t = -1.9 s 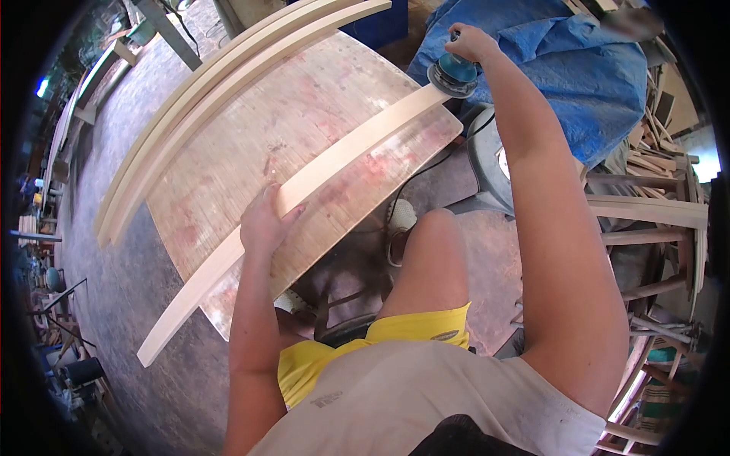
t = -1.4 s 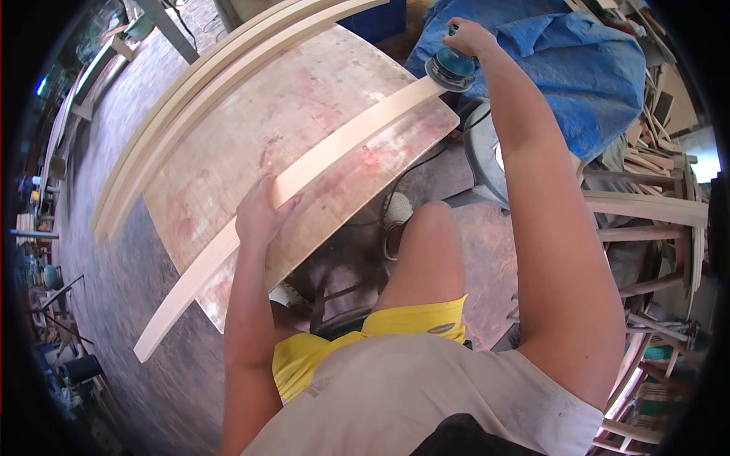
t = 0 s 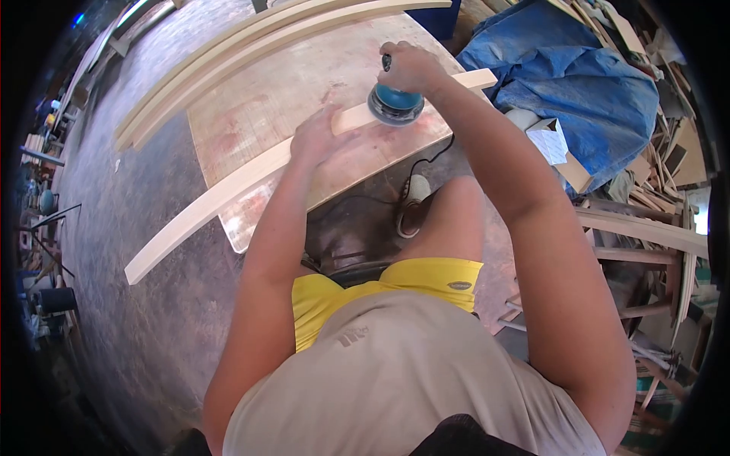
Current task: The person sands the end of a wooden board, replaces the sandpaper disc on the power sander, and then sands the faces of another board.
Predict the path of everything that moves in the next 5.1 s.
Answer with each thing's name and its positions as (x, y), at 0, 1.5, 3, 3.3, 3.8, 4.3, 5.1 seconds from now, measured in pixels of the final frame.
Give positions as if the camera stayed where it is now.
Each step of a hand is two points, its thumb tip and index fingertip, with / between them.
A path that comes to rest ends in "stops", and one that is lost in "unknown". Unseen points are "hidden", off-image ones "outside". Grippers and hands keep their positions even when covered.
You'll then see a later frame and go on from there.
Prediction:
teal and black orbital sander: (397, 96) (464, 72) (491, 67) (467, 73) (404, 94) (341, 115) (301, 134)
curved pale wooden board: (287, 152) (343, 120) (346, 119) (333, 125) (318, 139) (248, 178) (248, 178)
left hand: (357, 134)/(337, 105) (355, 135)/(339, 104) (354, 134)/(339, 101) (356, 134)/(339, 101) (359, 135)/(337, 100) (361, 133)/(331, 101) (323, 137)/(285, 119)
right hand: (386, 74)/(385, 51) (461, 52)/(466, 36) (487, 48)/(491, 36) (460, 53)/(462, 34) (391, 75)/(394, 53) (319, 102)/(319, 74) (277, 123)/(266, 96)

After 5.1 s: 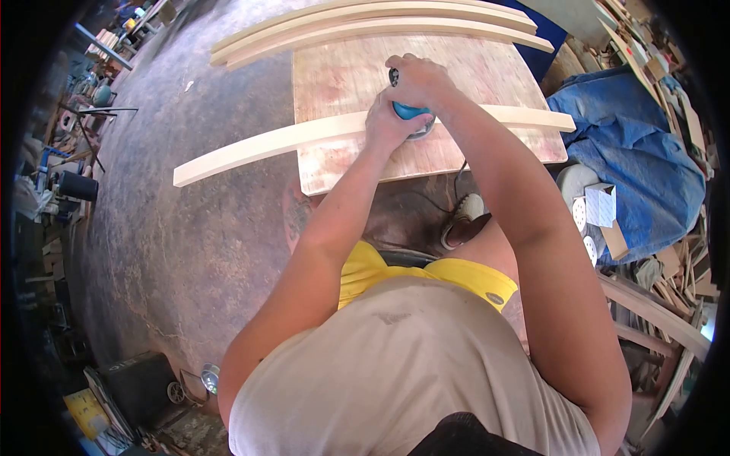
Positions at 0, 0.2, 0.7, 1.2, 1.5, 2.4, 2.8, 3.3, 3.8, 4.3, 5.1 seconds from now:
teal and black orbital sander: (411, 108) (397, 106) (365, 107) (366, 102) (385, 100) (350, 100) (310, 106) (265, 121) (228, 134) (198, 151) (173, 164)
curved pale wooden board: (356, 123) (356, 123) (356, 123) (376, 119) (376, 124) (352, 122) (356, 121) (350, 125) stops
left hand: (429, 119)/(399, 91) (416, 117)/(383, 90) (382, 116)/(351, 96) (385, 117)/(356, 94) (403, 114)/(372, 92) (367, 119)/(332, 97) (330, 122)/(296, 106) (286, 131)/(256, 120) (248, 138)/(221, 130) (216, 152)/(194, 148) (188, 163)/(170, 161)
right hand: (396, 90)/(392, 64) (376, 92)/(377, 65) (329, 71)/(342, 56) (446, 137)/(457, 106) (471, 130)/(489, 103) (444, 114)/(464, 101) (450, 87)/(466, 97) stops

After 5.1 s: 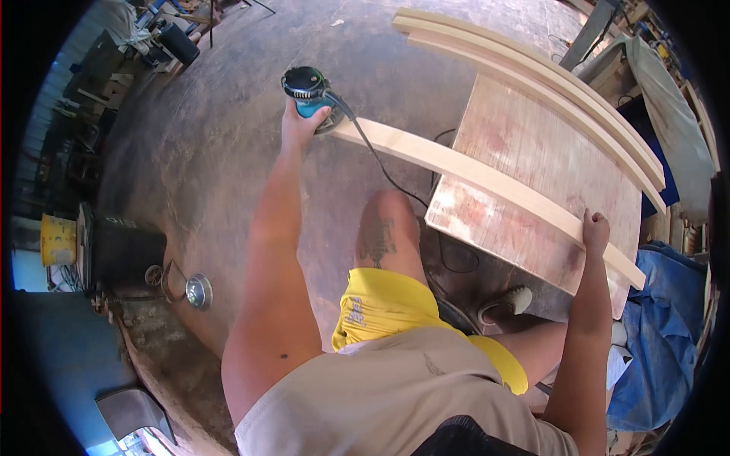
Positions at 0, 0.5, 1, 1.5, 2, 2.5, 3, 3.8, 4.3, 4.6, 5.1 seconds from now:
curved pale wooden board: (484, 177) (491, 183) (497, 185) (497, 186) (497, 184) (492, 182) (497, 184) (495, 183) (495, 182) (490, 176) (490, 177)

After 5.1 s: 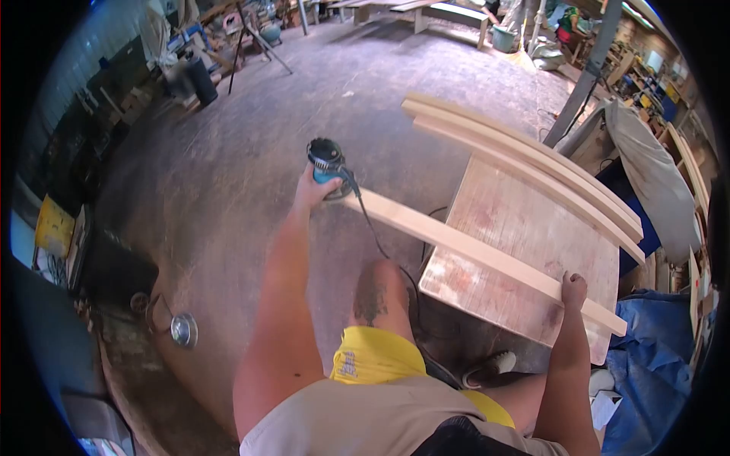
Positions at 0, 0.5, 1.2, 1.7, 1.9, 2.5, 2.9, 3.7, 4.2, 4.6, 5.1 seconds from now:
teal and black orbital sander: (328, 166) (325, 166) (334, 169) (326, 167) (326, 166) (328, 169) (328, 168) (340, 171) (372, 184) (403, 199) (443, 219)
left hand: (339, 180)/(324, 158) (336, 178)/(324, 160) (345, 182)/(332, 162) (337, 178)/(326, 160) (334, 177)/(324, 159) (338, 181)/(329, 163) (340, 180)/(326, 162) (352, 185)/(338, 165) (383, 203)/(371, 178) (409, 221)/(400, 192) (448, 243)/(443, 211)

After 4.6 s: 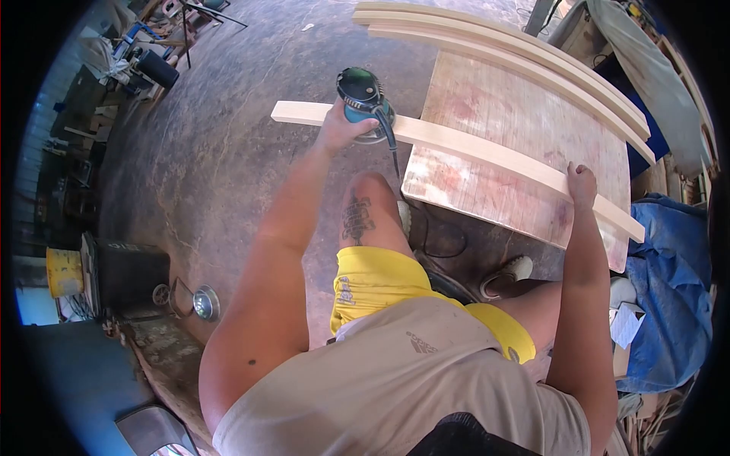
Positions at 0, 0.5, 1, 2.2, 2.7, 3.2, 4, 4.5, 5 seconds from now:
teal and black orbital sander: (363, 103) (410, 113) (467, 126) (424, 113) (347, 98) (363, 101) (490, 130) (547, 156) (573, 181)
curved pale wooden board: (472, 147) (474, 146) (474, 148) (464, 151) (466, 148) (466, 146) (492, 151) (523, 163) (523, 163)
left hand: (374, 123)/(359, 97) (420, 137)/(408, 105) (471, 154)/(459, 119) (438, 136)/(419, 108) (364, 111)/(346, 91) (380, 115)/(360, 93) (501, 154)/(490, 121) (552, 182)/(545, 149) (565, 203)/(564, 162)
right hand: (571, 163)/(575, 177) (571, 163)/(575, 174) (570, 164)/(574, 176) (571, 164)/(575, 176) (571, 163)/(575, 178) (570, 164)/(572, 173) (573, 164)/(574, 173) (591, 143)/(584, 141) (582, 165)/(587, 144)

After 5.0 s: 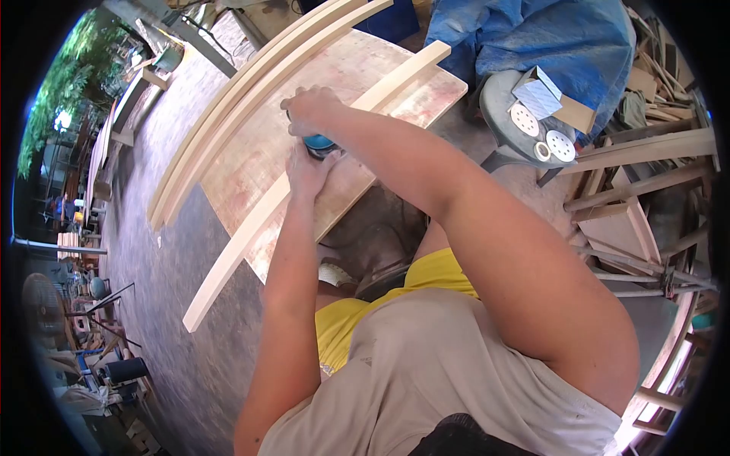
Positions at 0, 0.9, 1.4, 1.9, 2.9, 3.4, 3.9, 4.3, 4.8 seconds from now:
teal and black orbital sander: (318, 135) (379, 79) (390, 68) (331, 115) (389, 71) (416, 53) (381, 75) (363, 87) (424, 44)
curved pale wooden board: (294, 174) (291, 177) (286, 180) (288, 177) (293, 171) (297, 168) (312, 152) (321, 143) (320, 145)
left hand: (337, 151)/(304, 133) (273, 182)/(269, 188) (275, 179)/(271, 184) (279, 176)/(274, 181) (292, 188)/(279, 174) (293, 186)/(280, 175) (308, 167)/(294, 158) (326, 157)/(309, 139) (327, 155)/(311, 139)
right hand: (297, 126)/(286, 108) (359, 66)/(354, 46) (369, 52)/(368, 35) (307, 106)/(303, 88) (372, 57)/(369, 42) (401, 34)/(401, 22) (362, 59)/(362, 45) (346, 69)/(341, 53) (411, 28)/(410, 14)

